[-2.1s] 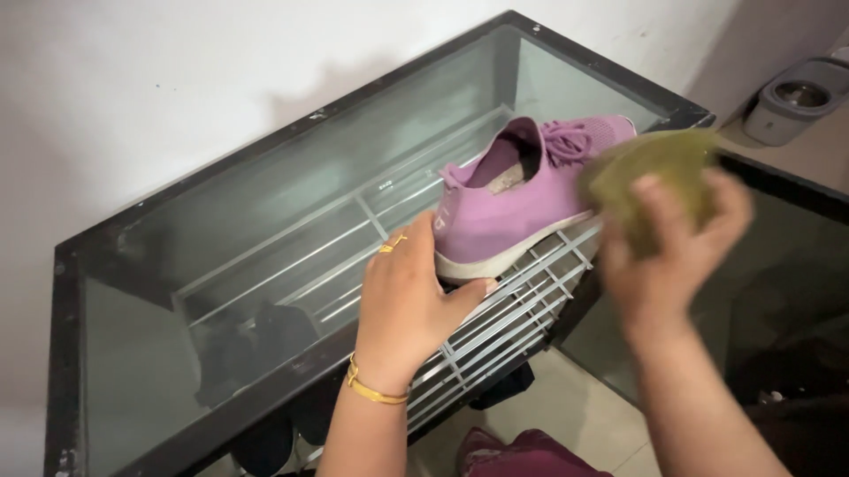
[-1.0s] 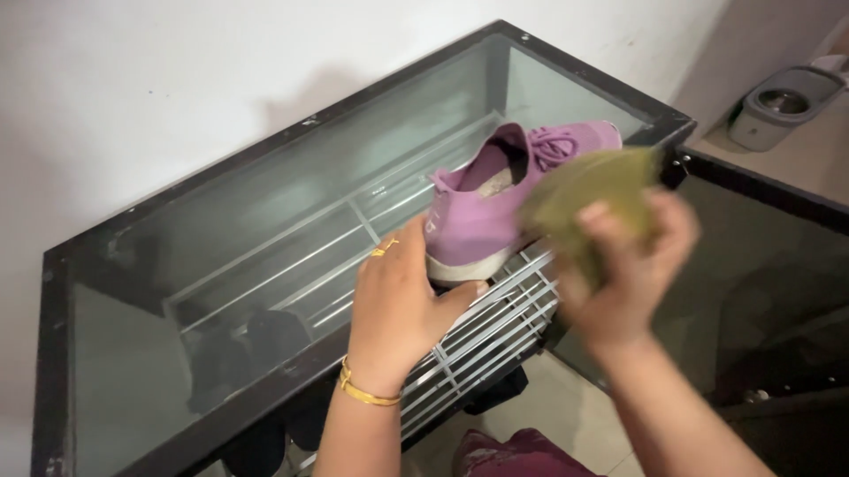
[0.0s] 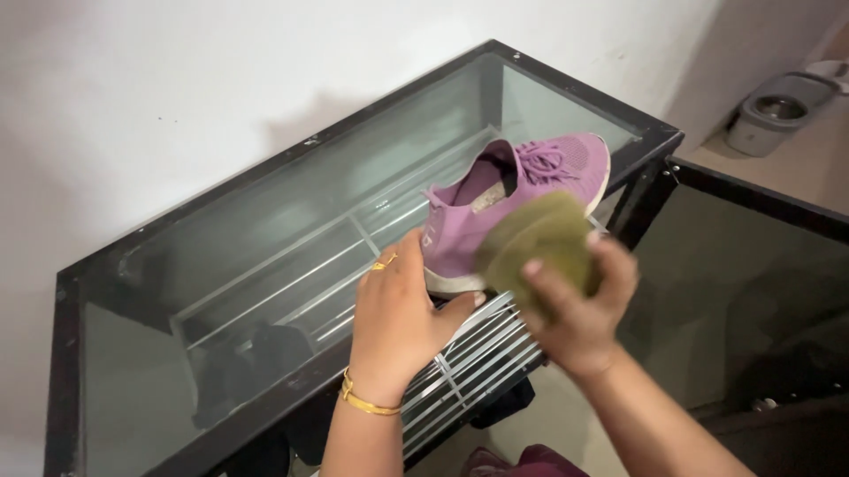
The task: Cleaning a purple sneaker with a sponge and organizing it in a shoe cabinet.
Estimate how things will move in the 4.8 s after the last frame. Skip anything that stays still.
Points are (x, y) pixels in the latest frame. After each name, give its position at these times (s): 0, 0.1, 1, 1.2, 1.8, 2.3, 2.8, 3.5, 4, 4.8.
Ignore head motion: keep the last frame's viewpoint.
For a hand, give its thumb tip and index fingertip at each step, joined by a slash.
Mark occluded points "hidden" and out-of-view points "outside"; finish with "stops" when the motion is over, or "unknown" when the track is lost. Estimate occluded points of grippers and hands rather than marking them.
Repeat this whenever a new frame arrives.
purple sneaker: (507, 201) (507, 209) (506, 210) (501, 197) (494, 208) (504, 198) (521, 195) (458, 199) (506, 213) (513, 205)
olive green sponge: (537, 252) (612, 209) (662, 192) (515, 259) (580, 207) (593, 166) (638, 206) (626, 236) (600, 228) (559, 236)
left hand: (470, 298)/(428, 240) (478, 299)/(433, 242) (472, 299)/(425, 240) (468, 305)/(422, 236) (474, 299)/(425, 237) (560, 329)/(478, 233) (512, 212)/(511, 220) (542, 210)/(545, 217) (496, 197)/(481, 210) (514, 195)/(496, 207)
right hand: (530, 270)/(533, 263) (586, 232)/(606, 220) (635, 210)/(666, 192) (501, 296)/(504, 282) (562, 238)/(577, 219) (571, 195)/(601, 154) (600, 233)/(639, 208) (603, 272)/(628, 247) (578, 249)/(597, 242) (540, 268)/(545, 260)

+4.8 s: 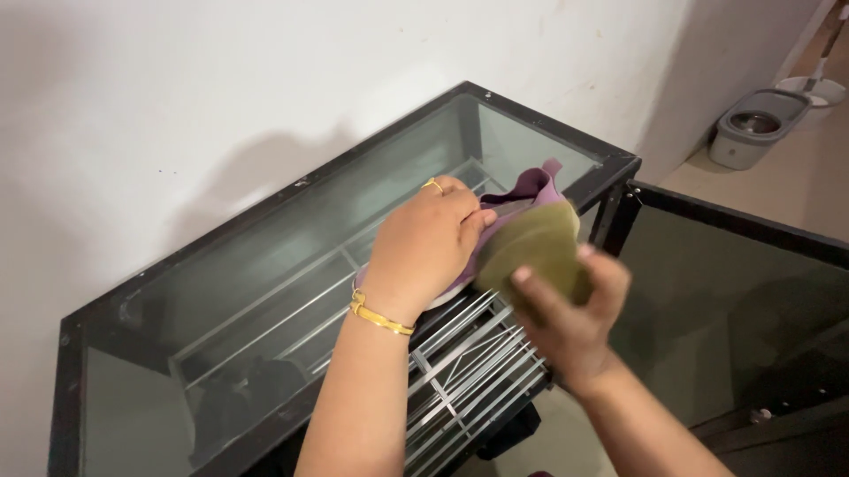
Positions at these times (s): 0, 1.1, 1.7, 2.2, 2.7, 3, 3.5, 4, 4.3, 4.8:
purple sneaker: (484, 228) (486, 241) (488, 236) (511, 252) (597, 381) (578, 415) (534, 443) (472, 440) (445, 407) (432, 377)
olive green sponge: (533, 254) (595, 241) (645, 217) (628, 238) (662, 350) (629, 363) (584, 399) (582, 431) (577, 433) (567, 432)
left hand: (484, 219)/(469, 231) (481, 222)/(470, 241) (447, 311)/(406, 221) (482, 324)/(409, 237) (580, 446)/(513, 410) outside/(535, 446) outside outside (462, 456)/(443, 440) (442, 401)/(428, 391)
right hand: (519, 286)/(521, 277) (567, 267)/(590, 257) (610, 238)/(644, 215) (660, 233)/(627, 227) (648, 381)/(584, 350) (605, 386)/(584, 380) (572, 426)/(551, 406) (570, 441)/(577, 430) (568, 441)/(573, 436) (559, 446)/(556, 440)

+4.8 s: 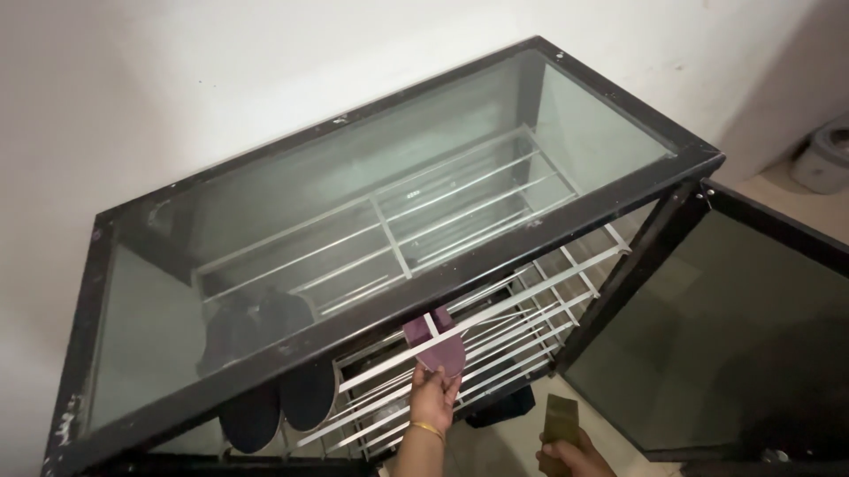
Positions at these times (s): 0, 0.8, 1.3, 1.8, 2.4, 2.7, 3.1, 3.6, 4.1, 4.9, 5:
purple sneaker: (436, 342) (452, 353) (455, 340) (453, 341) (450, 329) (447, 333) (447, 333) (447, 333) (447, 333) (447, 333) hidden
olive green sponge: (561, 424) (538, 407) (499, 364) (483, 369) (480, 361) (500, 382) (541, 417) (606, 450) outside outside outside
left hand: (442, 367)/(430, 355) (456, 374)/(451, 362) (459, 367)/(447, 356) (459, 366)/(452, 366) (459, 364)/(452, 361) (468, 391)/(454, 378) (519, 419)/(497, 379) (588, 451)/(572, 401) outside/(651, 422) outside outside
right hand: (550, 435)/(548, 429) (528, 425)/(532, 402) (491, 383)/(495, 362) (471, 391)/(479, 364) (470, 384)/(477, 356) (503, 413)/(507, 358) (565, 450)/(554, 389) outside/(622, 420) outside/(712, 461) outside outside

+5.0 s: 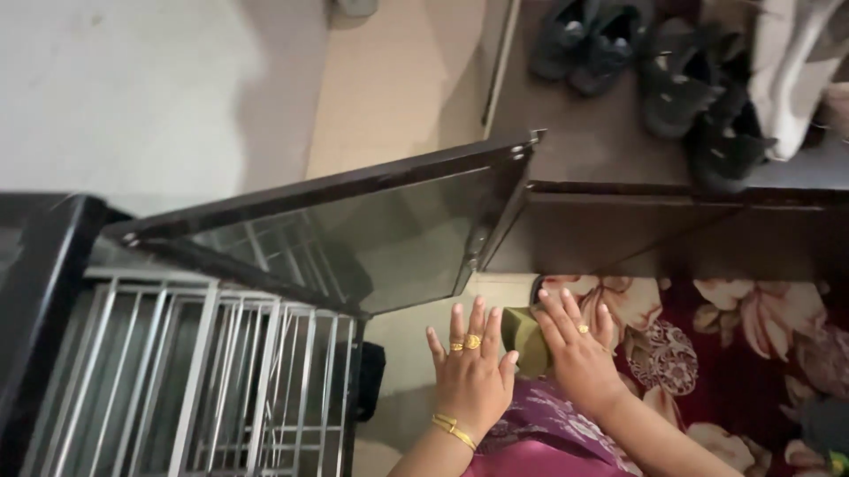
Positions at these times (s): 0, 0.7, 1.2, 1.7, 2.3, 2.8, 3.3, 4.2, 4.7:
purple sneaker: hidden outside outside outside outside outside outside (848, 130) (828, 141)
olive green sponge: (525, 339) (660, 299) (815, 184) outside outside outside outside outside outside
left hand: (514, 355)/(498, 310) (636, 320)/(645, 257) (727, 261)/(744, 192) (771, 230)/(784, 163) (760, 222)/(769, 159) (731, 229)/(735, 168) (732, 231)/(736, 168) (771, 206)/(722, 183) (755, 187)/(704, 204)
right hand: (562, 349)/(537, 312) (679, 333)/(698, 281) (814, 236)/outside outside outside outside unknown

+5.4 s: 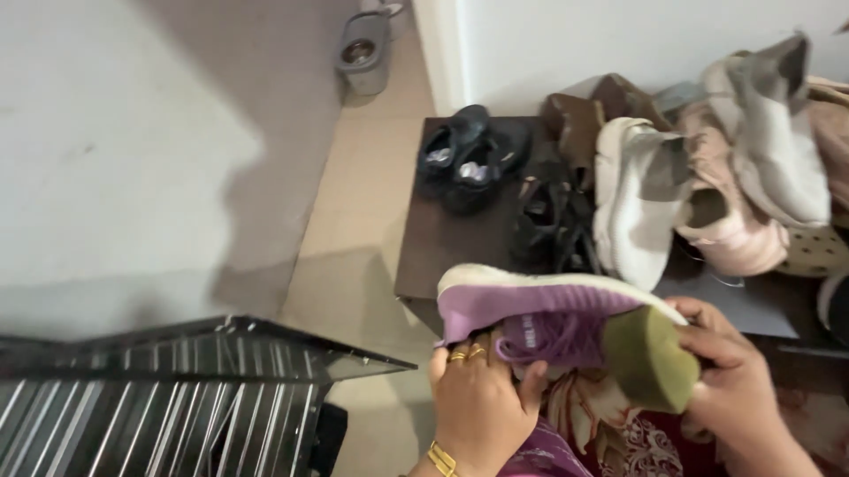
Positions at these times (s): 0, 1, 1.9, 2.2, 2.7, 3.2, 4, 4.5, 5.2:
purple sneaker: (550, 318) (400, 446) outside outside outside outside outside outside outside
olive green sponge: (650, 358) (477, 415) (329, 475) outside outside outside outside outside outside
left hand: (539, 360)/(504, 350) (383, 472)/outside outside outside outside outside outside outside outside
right hand: (655, 363)/(655, 337) (475, 420)/(467, 401) outside/(323, 441) outside outside outside outside outside outside

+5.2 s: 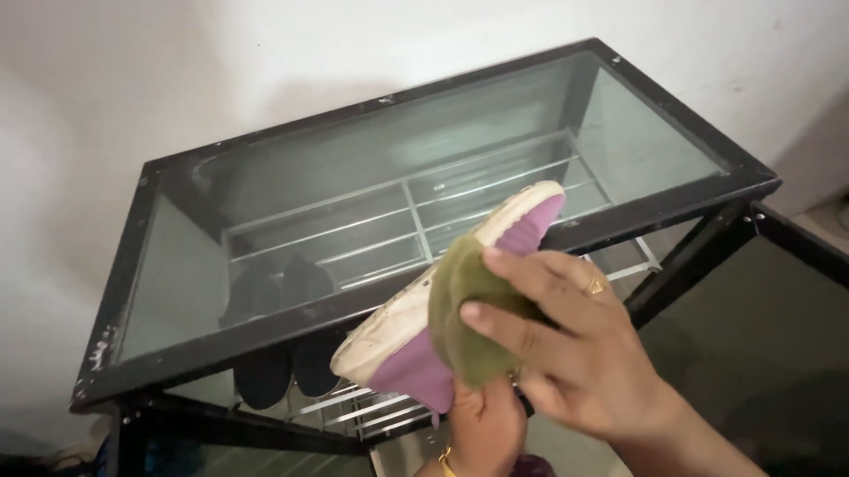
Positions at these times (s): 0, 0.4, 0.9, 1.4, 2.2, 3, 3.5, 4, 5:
purple sneaker: (431, 311) (423, 316) (450, 294) (473, 272) (474, 296) (465, 281) (455, 283) (461, 289) (451, 287)
olive green sponge: (478, 311) (493, 310) (543, 245) (607, 193) (519, 205) (582, 227) (564, 231) (531, 188) (533, 200)
left hand: (493, 349)/(493, 328) (473, 364)/(478, 343) (504, 354)/(502, 342) (485, 331)/(476, 305) (524, 395)/(463, 313) (434, 354)/(353, 315) (405, 349)/(384, 328) (408, 353)/(386, 330) (405, 351)/(370, 313)
right hand: (550, 354)/(492, 291) (551, 358)/(509, 299) (569, 265)/(564, 239) (604, 230)/(611, 200) (527, 226)/(515, 191) (581, 260)/(592, 223) (577, 247)/(567, 197) (544, 191)/(501, 181) (544, 208)/(514, 172)

